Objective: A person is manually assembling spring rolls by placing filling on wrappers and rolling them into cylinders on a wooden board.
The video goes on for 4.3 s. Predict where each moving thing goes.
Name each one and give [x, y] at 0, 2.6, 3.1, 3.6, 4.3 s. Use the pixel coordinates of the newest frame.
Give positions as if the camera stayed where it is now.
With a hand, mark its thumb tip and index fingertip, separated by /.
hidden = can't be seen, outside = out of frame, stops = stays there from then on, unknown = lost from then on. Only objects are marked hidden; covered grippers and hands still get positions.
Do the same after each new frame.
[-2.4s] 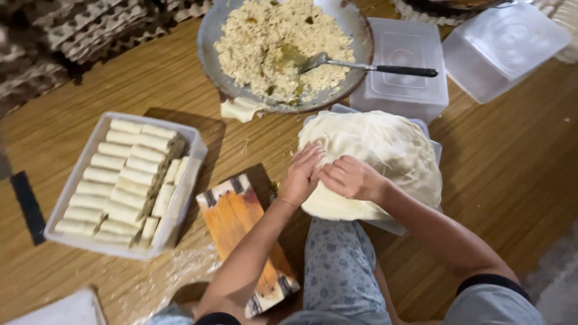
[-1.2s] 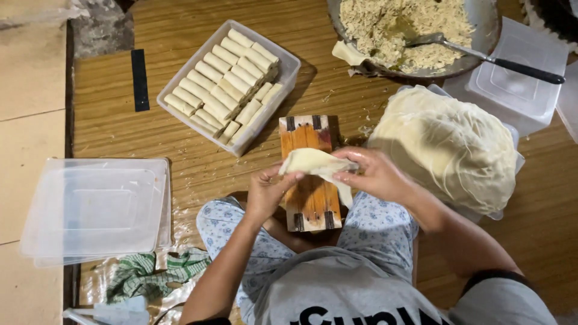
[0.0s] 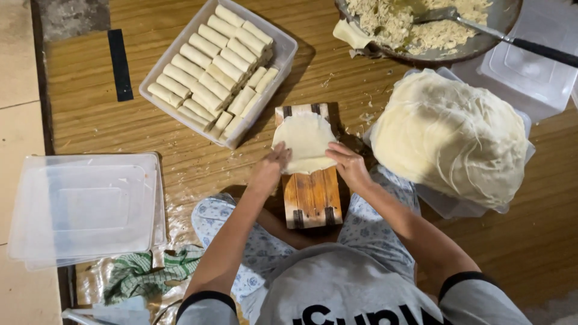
pinch of shredded filling: hidden outside [349, 54] [298, 165] [300, 170]
left hand: [284, 162]/[289, 150] [295, 186]/[282, 174] [296, 182]/[280, 164] [289, 175]/[288, 173] [298, 173]/[294, 168]
right hand: [337, 159]/[324, 152] outside [355, 60]/[350, 46] [307, 167]/[295, 158] [309, 171]/[309, 169]

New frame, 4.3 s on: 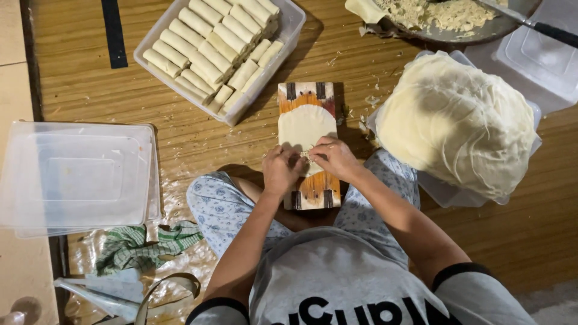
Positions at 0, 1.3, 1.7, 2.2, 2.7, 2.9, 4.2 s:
left hand: [302, 161]/[298, 155] [302, 165]/[301, 153] [302, 165]/[297, 160] [307, 163]/[304, 159] [298, 159]/[298, 153] [303, 168]/[296, 140] [309, 168]/[307, 167]
right hand: [314, 158]/[314, 157] [308, 161]/[308, 153] [314, 160]/[314, 157] [315, 162]/[315, 160] [451, 36]/[444, 48] [451, 38]/[462, 11] [321, 170]/[321, 162]

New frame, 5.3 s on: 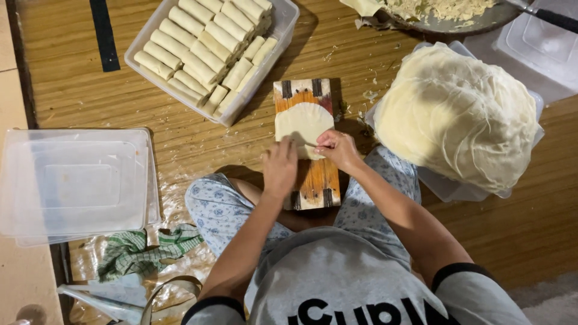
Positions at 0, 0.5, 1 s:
left hand: [297, 153]/[299, 145] [320, 177]/[313, 152] [316, 164]/[318, 149]
right hand: [318, 152]/[317, 143] [316, 152]/[316, 143] [324, 182]/[329, 168]

